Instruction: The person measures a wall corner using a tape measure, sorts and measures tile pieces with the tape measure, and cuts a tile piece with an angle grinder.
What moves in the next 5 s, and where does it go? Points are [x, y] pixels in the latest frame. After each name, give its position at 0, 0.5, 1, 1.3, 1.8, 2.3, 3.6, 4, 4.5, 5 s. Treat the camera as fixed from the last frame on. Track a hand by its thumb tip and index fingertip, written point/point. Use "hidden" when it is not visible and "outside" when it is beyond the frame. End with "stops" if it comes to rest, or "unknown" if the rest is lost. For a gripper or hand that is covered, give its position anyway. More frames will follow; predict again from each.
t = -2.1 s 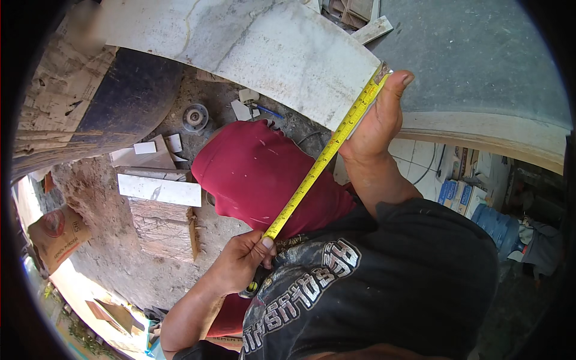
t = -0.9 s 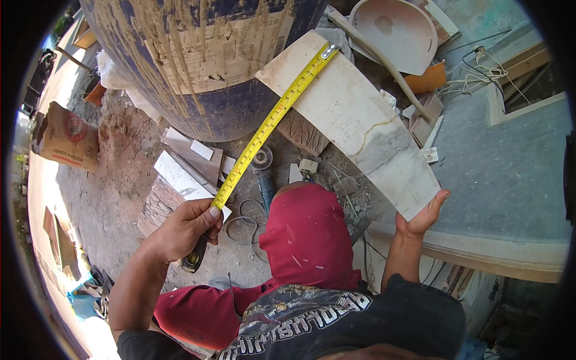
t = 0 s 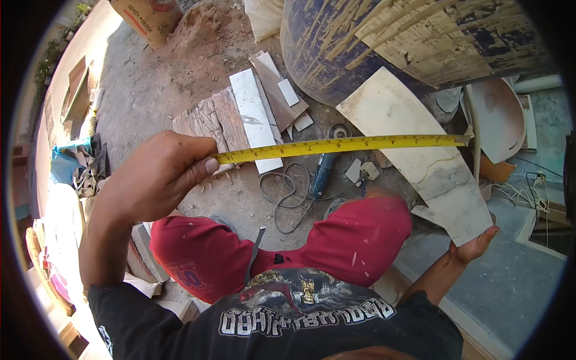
yellow tape measure: [311, 148] [145, 190] [393, 31] outside [152, 146] [190, 160] [196, 139] [181, 134] [194, 154] [192, 162]
white marble tile strip: [423, 153] [365, 132] [308, 117] [263, 120] [216, 127] [200, 140] [221, 135] stops
white marble tile strip: [256, 120] [256, 120] [256, 120] [256, 120] [256, 120] [256, 120] [287, 114] [294, 111] [279, 101] [279, 101]
left hand: [226, 166]/[207, 172] [243, 243]/[215, 235] [244, 209]/[212, 200] [208, 109]/[188, 131] [154, 151]/[159, 161] [194, 167]/[198, 174] [192, 151]/[192, 160] [178, 145]/[181, 153] [190, 173]/[192, 179] [186, 184]/[190, 191]
right hand: [496, 231]/[481, 208] [454, 140]/[426, 130] [409, 121]/[383, 117] [398, 94]/[378, 98] [254, 129]/[251, 128] [220, 178]/[222, 171] [309, 149]/[308, 148] [313, 148]/[321, 148] [275, 120]/[280, 114] [249, 127]/[228, 108]

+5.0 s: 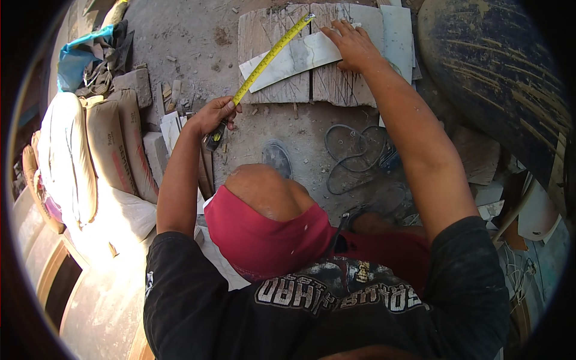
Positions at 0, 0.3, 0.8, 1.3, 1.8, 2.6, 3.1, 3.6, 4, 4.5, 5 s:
yellow tape measure: [254, 76] [247, 84] [262, 102] [280, 109] [284, 108] [277, 100] [279, 100] [282, 94] [284, 92] [291, 86] [314, 80]
white marble tile strip: [299, 56] [296, 60] [296, 90] [296, 87] [299, 85] [299, 69] [299, 69] [299, 69] [299, 68] [303, 66] [330, 65]
left hand: [236, 103]/[239, 112] [231, 110]/[236, 119] [239, 124]/[238, 134] [261, 128]/[261, 139] [261, 129]/[262, 134] [250, 121]/[249, 127] [250, 120]/[249, 125] [247, 114]/[247, 118] [247, 112]/[246, 117] [253, 106]/[251, 112] [273, 90]/[271, 93]
right hand: [343, 60]/[326, 27] [345, 65]/[328, 33] [339, 78]/[321, 57] [336, 59]/[338, 54] [334, 66]/[335, 60] [336, 64]/[332, 56] [335, 68]/[333, 61] [334, 70]/[336, 61] [336, 76]/[335, 64] [344, 66]/[343, 55] [371, 75]/[373, 62]

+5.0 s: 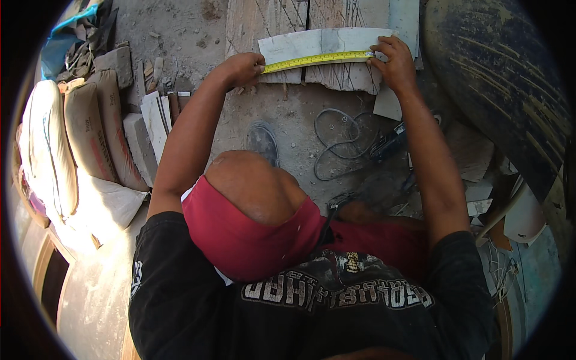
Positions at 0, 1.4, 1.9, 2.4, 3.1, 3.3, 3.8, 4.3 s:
yellow tape measure: [308, 60] [282, 78] [271, 79] [233, 77] [260, 58] [262, 60] [265, 64] [266, 65]
white marble tile strip: [326, 46] [320, 52] [315, 52] [283, 53] [288, 60] stops
left hand: [262, 69]/[259, 72] [262, 116]/[266, 119] [254, 124]/[255, 128] [210, 115]/[212, 117] [214, 66]/[215, 70] [220, 65]/[219, 69] [222, 67]/[223, 70] [224, 67]/[220, 72]
right hand: [370, 60]/[373, 47] [371, 73]/[377, 42] [366, 75]/[368, 39] [334, 74]/[336, 40] [331, 59]/[342, 50] [331, 57]/[335, 58] [328, 65]/[332, 65] [329, 68]/[332, 64]

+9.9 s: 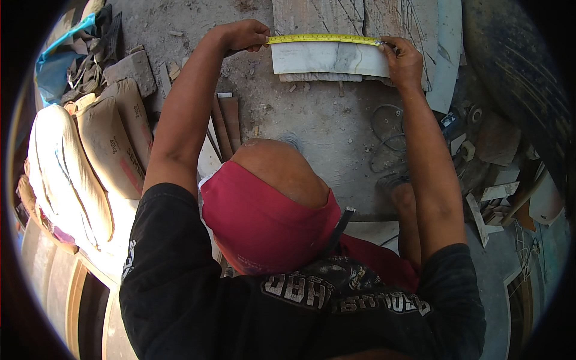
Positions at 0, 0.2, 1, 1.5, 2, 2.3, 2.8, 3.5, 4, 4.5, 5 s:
yellow tape measure: [315, 38] [314, 37] [315, 39] [315, 40] [316, 44] [317, 46] [317, 52] [317, 62] [317, 69] [316, 90] [315, 66]
right hand: [381, 45]/[383, 36] [381, 46]/[383, 38] [382, 47]/[383, 40] [382, 50]/[383, 42] [382, 54]/[384, 46] [382, 56]/[384, 48] [382, 62]/[383, 54] [381, 72]/[382, 64] [381, 76]/[383, 69] [376, 99]/[378, 92] [380, 73]/[381, 65]

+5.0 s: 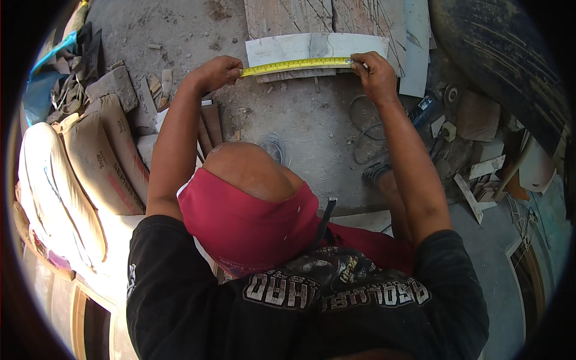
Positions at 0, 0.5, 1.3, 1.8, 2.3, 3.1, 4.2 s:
yellow tape measure: [290, 65] [218, 16] [175, 19] [185, 67] stops
white marble tile strip: [317, 50] [317, 50] [317, 50] [330, 48] [368, 26] [379, 25] [354, 28]
blue angle grinder: [427, 109] [427, 109] [427, 109] [427, 109] [427, 109] [425, 103] [482, 137]
left hand: [240, 74]/[235, 79] [209, 26]/[212, 32] [203, 37]/[187, 24] [291, 72]/[306, 36] [321, 39]/[347, 7] [346, 58]/[343, 18] [439, 165]/[436, 130]
right hand: [353, 65]/[353, 58] [398, 44]/[404, 37] [444, 166]/[450, 165] [434, 302]/[437, 299] [429, 197]/[432, 191] [406, 101]/[420, 106] [466, 146]/[460, 112]

